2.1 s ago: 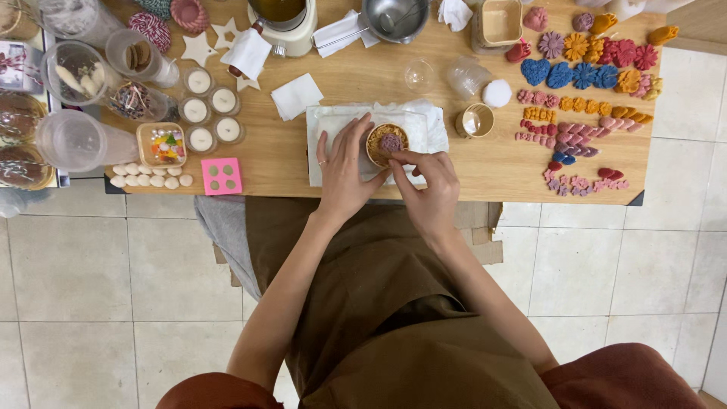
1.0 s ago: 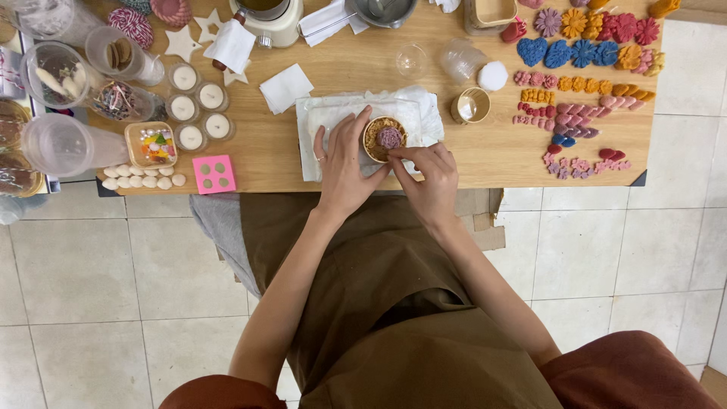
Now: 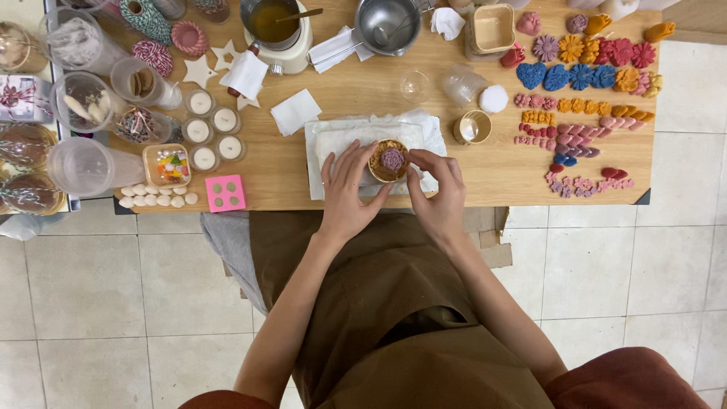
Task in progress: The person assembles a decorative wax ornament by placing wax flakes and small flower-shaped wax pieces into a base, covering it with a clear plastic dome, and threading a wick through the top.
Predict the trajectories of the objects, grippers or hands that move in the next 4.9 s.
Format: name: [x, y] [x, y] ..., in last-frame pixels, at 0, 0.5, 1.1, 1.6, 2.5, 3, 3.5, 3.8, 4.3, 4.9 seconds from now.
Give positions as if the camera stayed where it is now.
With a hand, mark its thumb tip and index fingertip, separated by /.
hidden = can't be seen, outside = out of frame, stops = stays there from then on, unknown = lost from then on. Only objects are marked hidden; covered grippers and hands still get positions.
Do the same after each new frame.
cream bunny-tail sprig: hidden hidden hidden hidden hidden [193, 102] [379, 171] [422, 157] [408, 159] [398, 155]
left hand: [391, 184]/[375, 143] [390, 183]/[370, 151] [340, 176]/[314, 151] [29, 99]/[20, 92] [58, 82]/[50, 81] [208, 117]/[190, 80] [390, 189]/[377, 155] [398, 189]/[376, 149] [378, 172]/[371, 149] [380, 172]/[377, 152]
right hand: [410, 169]/[412, 151] [406, 156]/[401, 147] [405, 155]/[405, 147] [378, 169]/[377, 164] [359, 169]/[355, 159] [337, 200]/[339, 168] [393, 197]/[400, 180] [435, 175]/[441, 167] [424, 163]/[423, 167] [411, 162]/[414, 165]

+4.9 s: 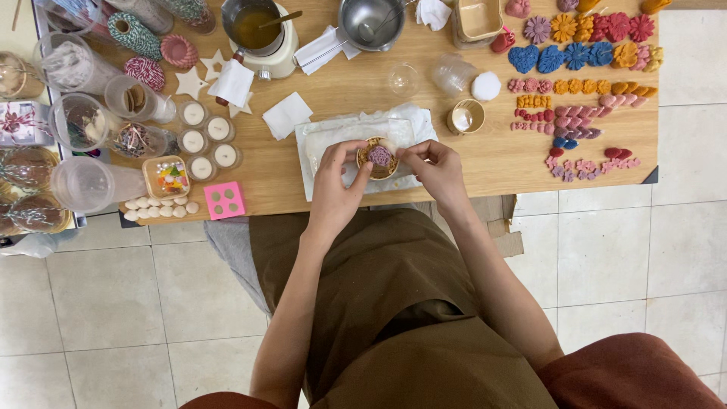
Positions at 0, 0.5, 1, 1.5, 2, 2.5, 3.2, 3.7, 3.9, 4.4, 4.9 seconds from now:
cream bunny-tail sprig: [389, 147] [420, 156] [411, 156] [404, 157] [399, 162] [396, 159] [401, 157] [397, 157] [403, 153] [413, 151] [413, 150]
cream bunny-tail sprig: hidden hidden hidden hidden [171, 132] [360, 169] [362, 160] [364, 162] [361, 163] [359, 162] [368, 161]
left hand: [370, 164]/[365, 144] [329, 158]/[321, 140] [50, 108]/[50, 98] [70, 115]/[74, 111] [169, 153]/[158, 130] [355, 183]/[349, 180] [352, 168]/[357, 158] [355, 167]/[360, 159] [352, 169]/[357, 161] [350, 168]/[355, 159] [359, 168]/[364, 159]
right hand: [403, 152]/[406, 155] [436, 155]/[434, 153] [433, 144]/[433, 142] [428, 137]/[428, 135] [411, 150]/[413, 148] [410, 171]/[413, 155] [408, 171]/[410, 154] [410, 163]/[408, 151] [416, 158]/[416, 149] [425, 158]/[426, 148] [427, 156]/[428, 147]

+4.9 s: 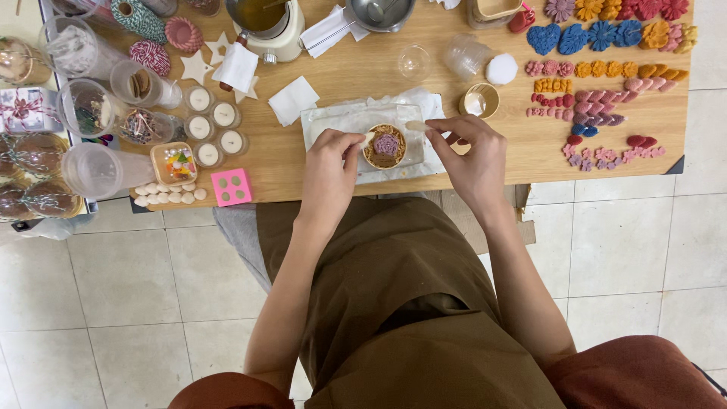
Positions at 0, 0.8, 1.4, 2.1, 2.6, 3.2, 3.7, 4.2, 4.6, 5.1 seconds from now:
cream bunny-tail sprig: [416, 126] [410, 130] [404, 132] [405, 141] [403, 140] [402, 138] [400, 138] [402, 140] [395, 135] [395, 135]
left hand: [357, 146]/[363, 136] [369, 149]/[370, 140] [371, 149]/[374, 134] [370, 149]/[378, 118] [366, 145]/[378, 123] [369, 149]/[376, 129] [371, 151]/[380, 132] [375, 151]/[376, 140] [370, 154]/[374, 131] [357, 151]/[357, 139]
right hand: [431, 133]/[432, 122] [425, 136]/[426, 126] [419, 139]/[420, 132] [419, 149]/[423, 145] [409, 162]/[414, 151] [411, 150]/[406, 129] [409, 148]/[400, 131] [411, 149]/[400, 135] [419, 136]/[412, 118] [401, 77]/[395, 28]

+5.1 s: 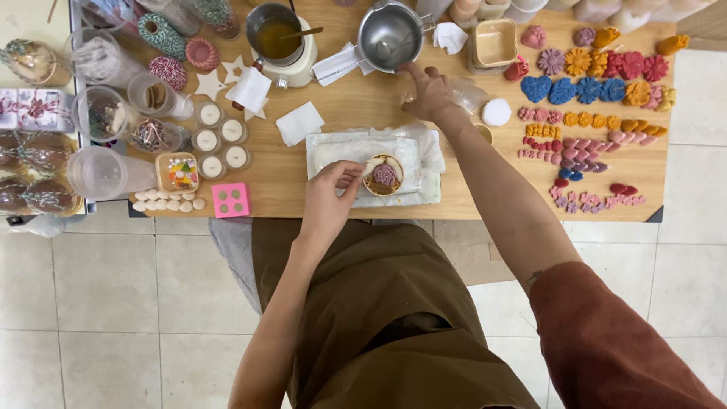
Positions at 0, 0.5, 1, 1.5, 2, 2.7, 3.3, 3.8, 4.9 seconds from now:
clear plastic dome: [411, 97] [405, 92] [414, 91] [383, 187] [367, 174] [365, 178] [368, 178] [373, 177] [381, 174]
left hand: [360, 178]/[360, 167] [360, 177]/[358, 162] [358, 176]/[358, 159] [361, 178]/[358, 168] [360, 181]/[362, 174] [357, 184]/[360, 174] [359, 182]/[360, 170] [365, 184]/[358, 167] [372, 193]/[370, 154]
right hand: [404, 110]/[401, 66] [399, 115]/[423, 70] [410, 106]/[419, 68] [393, 198]/[413, 156] [380, 172]/[399, 139] [373, 189]/[385, 150] [372, 196]/[377, 154] [373, 195]/[379, 152] [376, 196]/[389, 149]

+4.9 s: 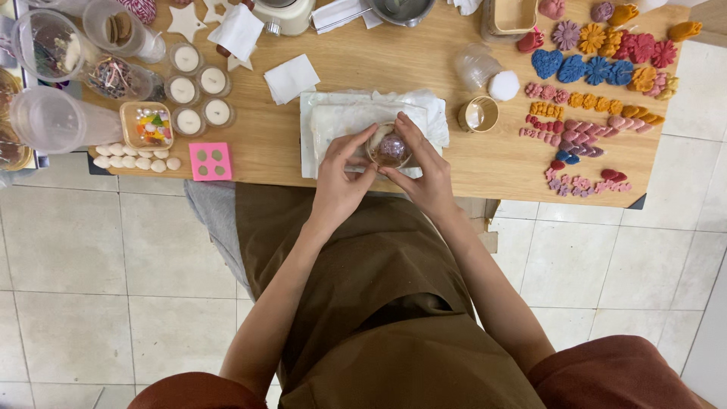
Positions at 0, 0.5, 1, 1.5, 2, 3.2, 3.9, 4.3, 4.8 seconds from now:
green and white twine: hidden hidden hidden hidden hidden hidden hidden [99, 185] [320, 158]
left hand: [375, 167]/[377, 125] [394, 168]/[382, 114] [403, 170]/[379, 109] [383, 162]/[339, 85] outside outside unknown
right hand: [379, 171]/[398, 121] [391, 176]/[437, 105] [436, 163]/[447, 133] [460, 141]/[453, 129] [446, 139]/[444, 125] [426, 119]/[424, 95] outside/[44, 24] [212, 49]/[174, 43] [526, 85]/[533, 53]

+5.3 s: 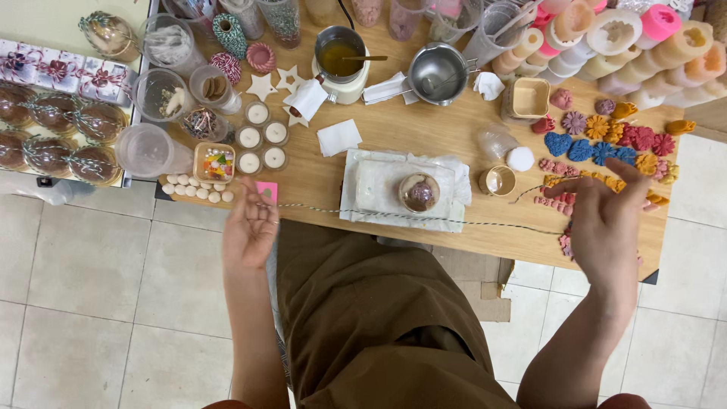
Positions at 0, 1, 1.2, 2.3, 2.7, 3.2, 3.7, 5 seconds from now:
green and white twine: [409, 217] [401, 234] [393, 232] [385, 209] [376, 209] [402, 219] hidden [396, 211]
left hand: [239, 188]/[248, 178] [368, 205]/[375, 205] [355, 203]/[360, 199] [257, 180]/[257, 170] [261, 201]/[256, 198] [302, 216]/[278, 210] [407, 182]/[404, 174] [427, 189]/[424, 157]
right hand: [587, 175]/[604, 162] [424, 243]/[423, 237] [417, 256]/[417, 253] [523, 227]/[517, 251] [493, 210]/[478, 222] [464, 231]/[456, 233] [447, 206]/[449, 185] [424, 217]/[432, 166]

